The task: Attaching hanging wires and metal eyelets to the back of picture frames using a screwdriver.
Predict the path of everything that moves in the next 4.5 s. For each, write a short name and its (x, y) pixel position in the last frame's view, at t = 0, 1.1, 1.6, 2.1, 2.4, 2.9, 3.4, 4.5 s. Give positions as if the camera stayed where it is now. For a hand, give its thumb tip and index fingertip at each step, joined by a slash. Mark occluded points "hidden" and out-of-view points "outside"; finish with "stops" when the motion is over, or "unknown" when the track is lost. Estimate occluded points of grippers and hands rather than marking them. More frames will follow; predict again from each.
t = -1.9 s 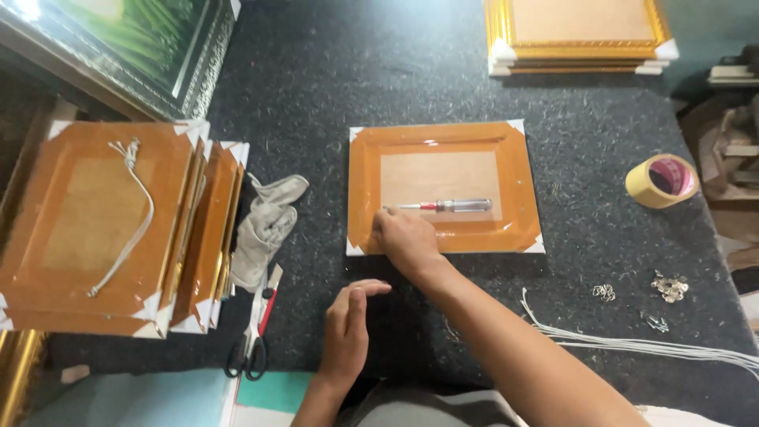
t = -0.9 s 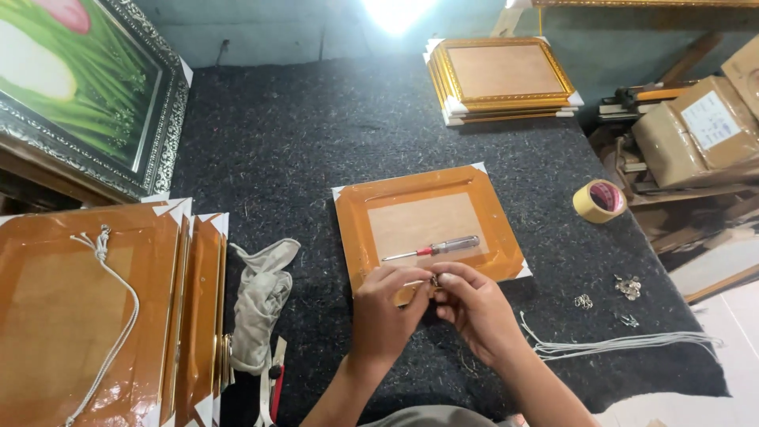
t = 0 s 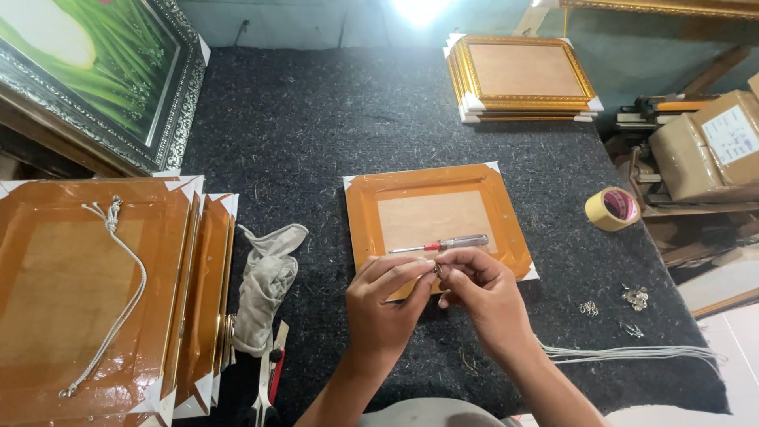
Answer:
right hand: (444, 271)/(436, 265) (440, 276)/(441, 271) (447, 272)/(446, 267) (445, 271)/(445, 266) (442, 272)/(444, 262) (446, 270)/(448, 261) (446, 268)/(451, 260) (442, 268)/(431, 260)

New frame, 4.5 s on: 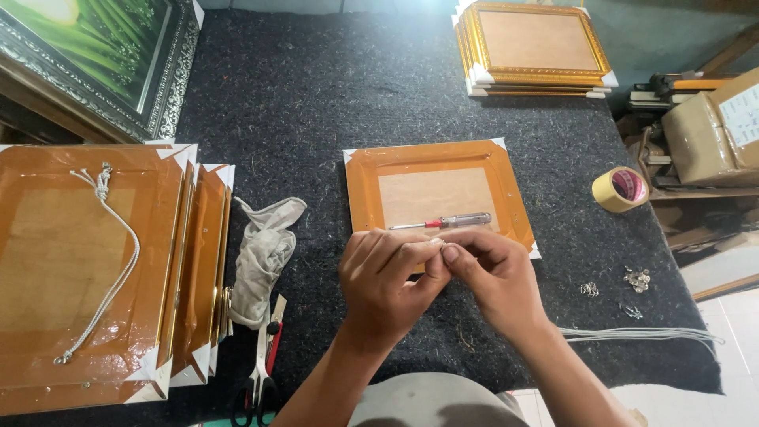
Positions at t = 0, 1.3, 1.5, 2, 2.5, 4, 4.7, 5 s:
small metal eyelet hanger: (441, 246) (422, 219) (410, 222) (415, 238) (427, 280) (596, 268) (560, 259) (485, 270)
left hand: (433, 244)/(443, 246) (414, 212)/(419, 225) (408, 209)/(412, 227) (409, 231)/(410, 248) (419, 270)/(418, 287) (596, 260)/(584, 265) (556, 253)/(552, 257) (484, 266)/(482, 267)
right hand: (445, 245)/(434, 236) (427, 225)/(426, 228) (417, 226)/(415, 228) (411, 246)/(415, 228) (421, 287)/(430, 276) (608, 290)/(611, 284) (584, 262)/(573, 249) (494, 274)/(484, 262)

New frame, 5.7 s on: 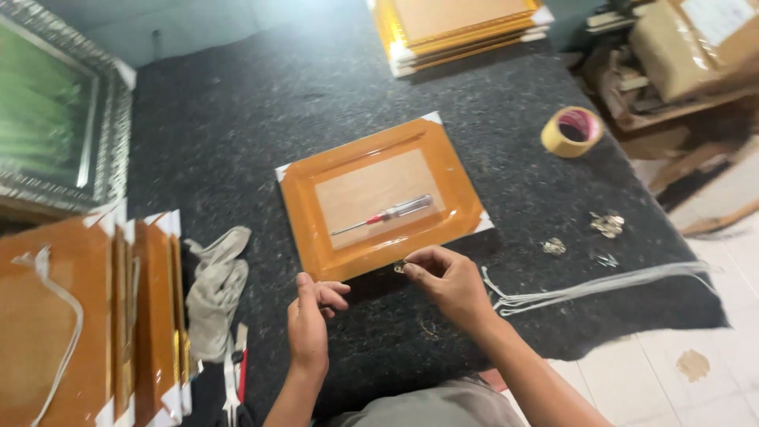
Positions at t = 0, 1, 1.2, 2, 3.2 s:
screwdriver with clear and red handle: (383, 217) (383, 217) (383, 217) (379, 218) (229, 344)
small metal eyelet hanger: (400, 268) (624, 216) hidden hidden hidden
left hand: (300, 277)/(346, 309) (499, 211)/(528, 236) (458, 221)/(487, 242) (315, 300)/(359, 299) (146, 409)/(168, 392)
right hand: (405, 268)/(407, 269) (633, 212)/(625, 210) (636, 203)/(629, 203) (388, 221)/(379, 211) (238, 355)/(248, 348)

